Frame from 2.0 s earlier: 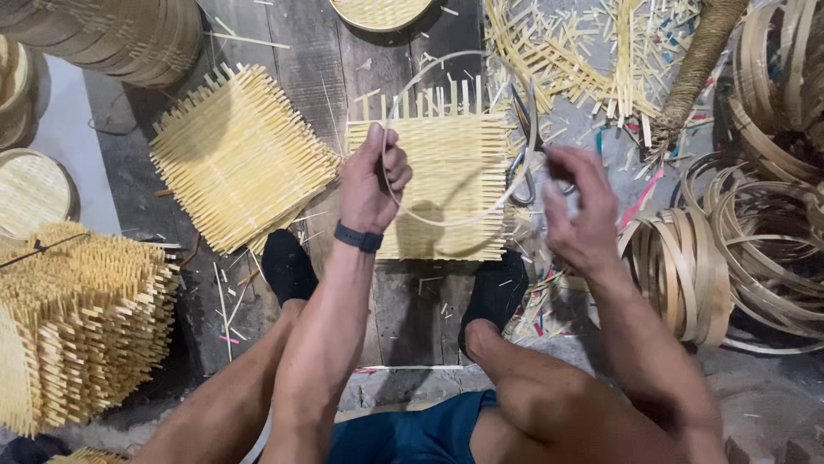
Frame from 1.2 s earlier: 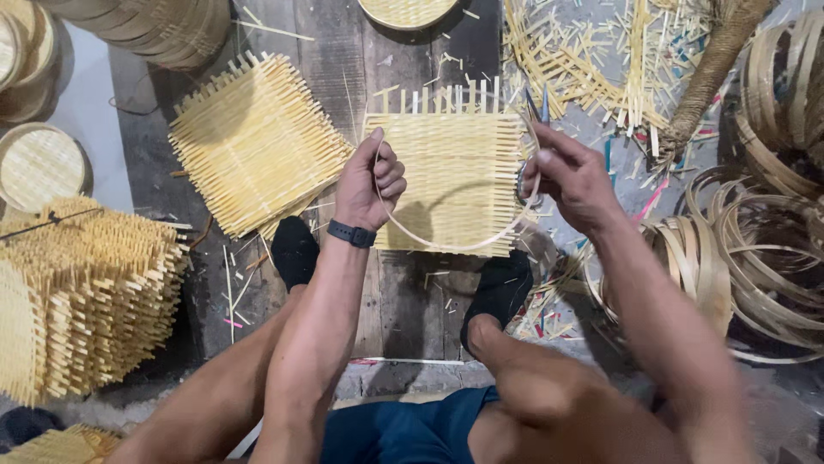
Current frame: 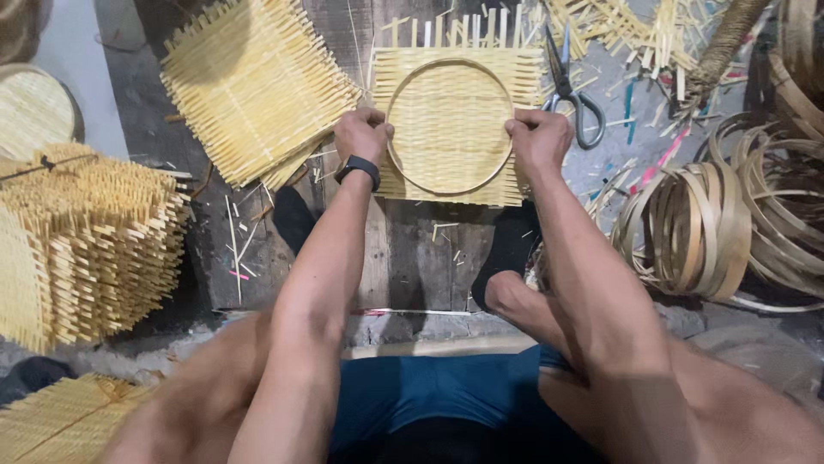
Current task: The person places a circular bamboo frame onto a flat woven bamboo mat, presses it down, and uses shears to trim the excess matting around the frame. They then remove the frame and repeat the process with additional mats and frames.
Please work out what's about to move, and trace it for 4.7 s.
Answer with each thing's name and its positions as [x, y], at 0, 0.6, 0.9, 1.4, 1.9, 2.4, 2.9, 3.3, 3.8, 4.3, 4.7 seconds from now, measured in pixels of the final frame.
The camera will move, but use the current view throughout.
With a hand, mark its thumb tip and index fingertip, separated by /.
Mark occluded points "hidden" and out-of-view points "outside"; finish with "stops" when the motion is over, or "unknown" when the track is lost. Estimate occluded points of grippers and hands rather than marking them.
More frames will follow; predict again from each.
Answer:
thin bamboo hoop: [451, 126] [449, 130] [449, 130] [452, 139] [454, 127] [452, 130] [446, 135] [446, 140] [458, 143] [446, 143] [443, 145]
woven bamboo mat: [453, 122] [453, 122] [453, 122] [453, 122] [455, 127] [457, 125] [446, 136] [446, 141] [459, 144] [447, 144] [444, 146]
left hand: [388, 127]/[380, 118] [386, 131]/[379, 124] [386, 126]/[382, 119] [401, 97]/[397, 93] [440, 65]/[439, 65] [441, 64]/[440, 66] [442, 64]/[432, 77] [438, 68]/[423, 85] [441, 62]/[416, 39] [390, 113]/[393, 120] [389, 116]/[376, 121]
right hand: [512, 123]/[517, 112] [511, 128]/[517, 116] [511, 131]/[516, 120] [438, 179]/[464, 110] [420, 197]/[419, 147] [438, 151]/[438, 133] [474, 68]/[470, 81] [481, 76]/[479, 106] [443, 47]/[448, 80] [398, 83]/[437, 90] [398, 98]/[406, 101]

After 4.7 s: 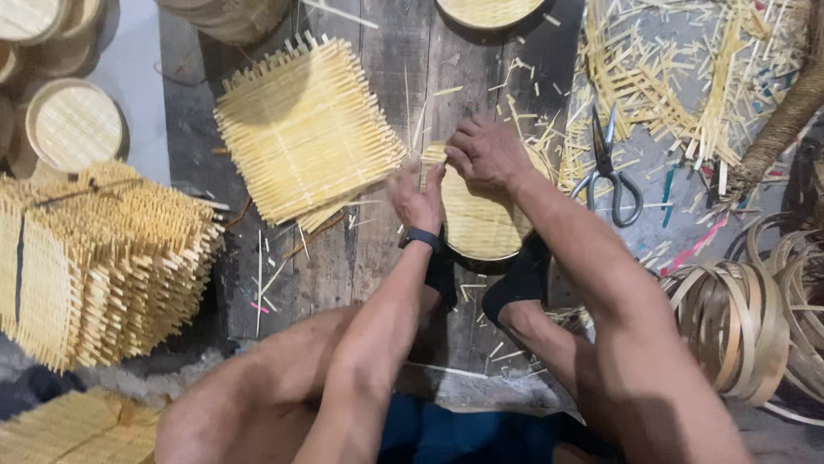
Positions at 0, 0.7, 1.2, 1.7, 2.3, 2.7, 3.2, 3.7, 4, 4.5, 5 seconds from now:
thin bamboo hoop: [487, 202] [491, 201] [525, 172] [507, 220] [508, 205] [506, 196] [514, 194] [513, 199] [510, 198] stops
woven bamboo mat: [487, 202] [491, 201] [531, 162] [503, 215] [505, 202] [502, 195] [513, 196] [510, 201] [507, 201] [501, 202] [500, 202]
round wooden mold: hidden hidden [522, 156] [504, 221] [504, 205] [506, 197] [517, 194] [515, 199] [512, 199] stops
metal shears: [605, 169] [605, 169] [605, 169] [605, 169] [605, 169] [600, 172] [596, 212] [584, 192] [586, 198] [578, 189] [586, 187]
left hand: [437, 167]/[422, 169] [437, 171]/[435, 179] [520, 200]/[528, 186] [449, 249]/[455, 240] [456, 209]/[447, 189] [515, 238]/[504, 169] [521, 231]/[503, 162] [515, 234]/[518, 165] [508, 228]/[521, 164] [515, 243]/[507, 167] [514, 238]/[514, 167]
right hand: [449, 154]/[455, 154] [452, 145]/[460, 144] [707, 232]/[714, 225] [485, 247]/[503, 175] [485, 231]/[511, 168] [590, 213]/[620, 195] [590, 237]/[620, 217] [590, 211]/[611, 195] [586, 215]/[611, 215] [590, 208]/[609, 199] [603, 203]/[611, 202]

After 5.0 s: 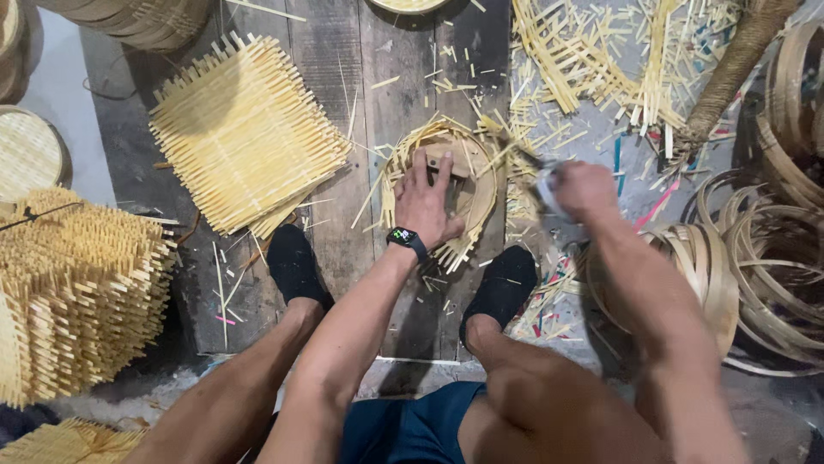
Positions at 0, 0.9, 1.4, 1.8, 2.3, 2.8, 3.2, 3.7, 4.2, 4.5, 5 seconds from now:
metal shears: [534, 165] [526, 165] [508, 160] [508, 161] [508, 156] [518, 173] [513, 161] [525, 165] stops
left hand: [457, 224]/[447, 153] [451, 221]/[451, 161] [481, 207]/[466, 162] [467, 226]/[477, 181] [469, 214]/[439, 157] [451, 229]/[449, 160] [455, 222]/[441, 150] [473, 220]/[446, 153] [470, 228]/[472, 165] [459, 234]/[480, 173] [451, 232]/[451, 163]
right hand: [551, 180]/[560, 178] [531, 185]/[559, 170] [520, 182]/[548, 162] [539, 169]/[544, 156] [525, 186]/[543, 156] [540, 183]/[548, 169] [536, 192]/[547, 168] [539, 178]/[556, 169] [528, 187]/[560, 168] [532, 191]/[560, 180] [538, 183]/[555, 169]

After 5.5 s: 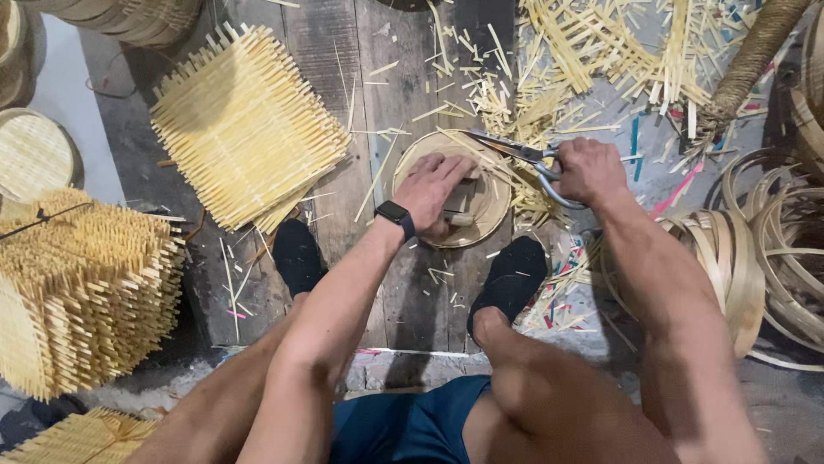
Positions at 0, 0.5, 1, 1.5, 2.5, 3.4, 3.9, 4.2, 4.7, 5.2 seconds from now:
thin bamboo hoop: [452, 188] [449, 187] [451, 171] [460, 178] [468, 189] [467, 182] [463, 180] [474, 181] [482, 172] [429, 151]
woven bamboo mat: [452, 188] [449, 187] [451, 171] [460, 178] [468, 189] [467, 182] [463, 180] [474, 181] [481, 169] [429, 151]
round wooden mold: [452, 189] [449, 188] [451, 172] [460, 181] [465, 194] [465, 183] [467, 180] [488, 193] [497, 189] [574, 190]
metal shears: [528, 155] [510, 146] [599, 152] [644, 97] [597, 129] stops
left hand: [446, 223]/[473, 160] [438, 222]/[470, 162] [480, 195]/[420, 137] [456, 173]/[418, 133] [450, 124]/[444, 106] [436, 227]/[441, 225] [429, 217]/[428, 216] [457, 202]/[452, 179] [445, 161]/[450, 153] [469, 156]/[440, 128]
right hand: [555, 169]/[567, 158] [531, 161]/[546, 143] [596, 179]/[605, 188] [620, 129]/[646, 141] [514, 173]/[525, 166] [502, 213]/[497, 213] [511, 201]/[511, 211] [505, 187]/[485, 178] [515, 195]/[496, 190] [616, 208]/[586, 174]

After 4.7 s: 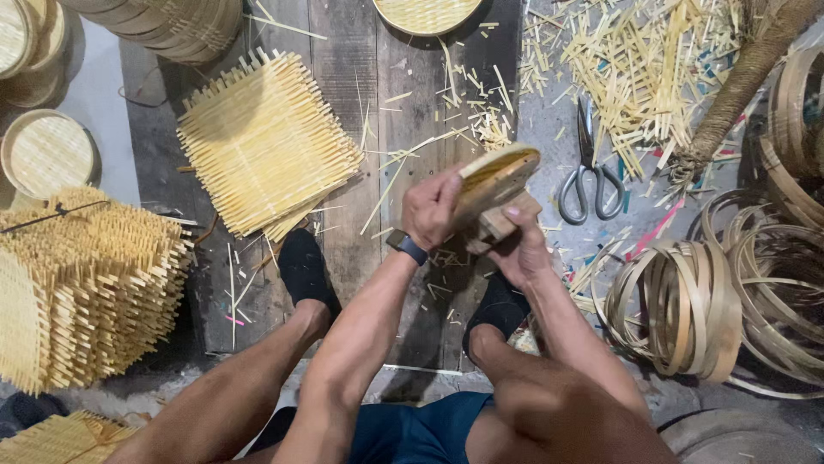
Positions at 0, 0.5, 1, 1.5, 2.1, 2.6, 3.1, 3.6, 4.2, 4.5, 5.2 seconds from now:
thin bamboo hoop: [487, 183] [436, 168] [451, 15] outside outside stops
woven bamboo mat: [487, 180] [436, 168] [451, 15] outside outside stops
round wooden mold: [497, 204] [565, 207] [542, 228] [525, 222] [451, 180] [449, 178] hidden hidden hidden hidden hidden
woven bamboo mat: [269, 143] [269, 143] [269, 143] [269, 143] [269, 143] [254, 137] [452, 177] [456, 175] [443, 173] [451, 169] [451, 169]
bunch of bamboo hoops: [672, 309] [672, 309] [672, 309] [672, 309] [672, 309] [672, 309] [672, 309] [672, 309] [672, 309] [672, 309] [735, 219]
left hand: [450, 177]/[453, 171] [469, 177]/[443, 151] [429, 95]/[441, 80] [420, 50]/[428, 29] [397, 170]/[386, 162] [276, 165]/[277, 155] [455, 266]/[469, 248] [396, 188]/[388, 185] [384, 193]/[365, 175] [368, 187]/[340, 174] [356, 192]/[337, 181]
right hand: [512, 211]/[493, 208] [602, 227]/[575, 197] [576, 246]/[557, 223] [561, 237]/[538, 222] [495, 201]/[488, 196] [506, 215]/[496, 222] [501, 199]/[504, 187] [501, 198]/[508, 185] [558, 203]/[583, 194] [594, 281]/[689, 215] [811, 206]/outside

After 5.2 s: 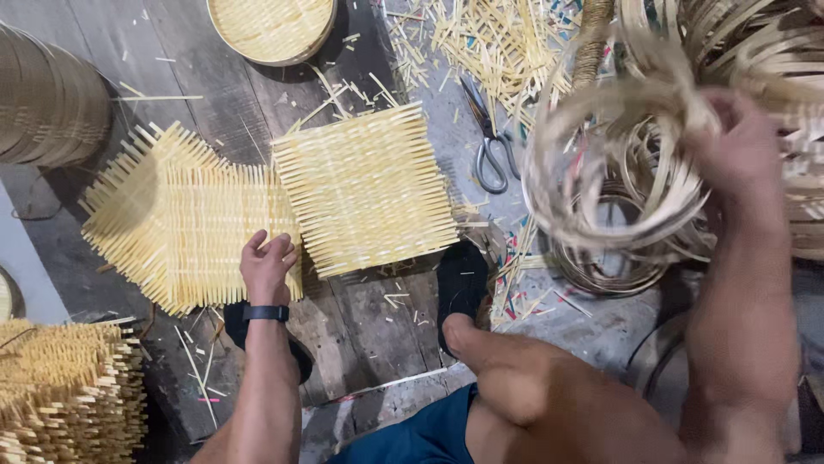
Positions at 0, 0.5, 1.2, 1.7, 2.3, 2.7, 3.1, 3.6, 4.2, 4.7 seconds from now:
bunch of bamboo hoops: [618, 161] [572, 41] [554, 74] stops
thin bamboo hoop: hidden hidden hidden hidden [541, 164] [378, 164] [383, 229] [372, 252] [372, 192] [369, 188]
left hand: [285, 239]/[265, 234] [279, 243]/[258, 238] [280, 243]/[259, 235] [295, 221]/[268, 208] [319, 229]/[301, 216] [298, 197]/[331, 180] [279, 206]/[302, 212] [278, 208]/[278, 239] [316, 209]/[308, 199] [314, 205]/[306, 200]
right hand: [674, 130]/[701, 105] [598, 74]/[616, 56] [646, 123]/[665, 122] [647, 95]/[687, 87] [513, 141]/[519, 136] [445, 253]/[418, 239] [462, 151]/[446, 147] [371, 182]/[415, 200] [424, 169]/[429, 161] [422, 168]/[426, 160]

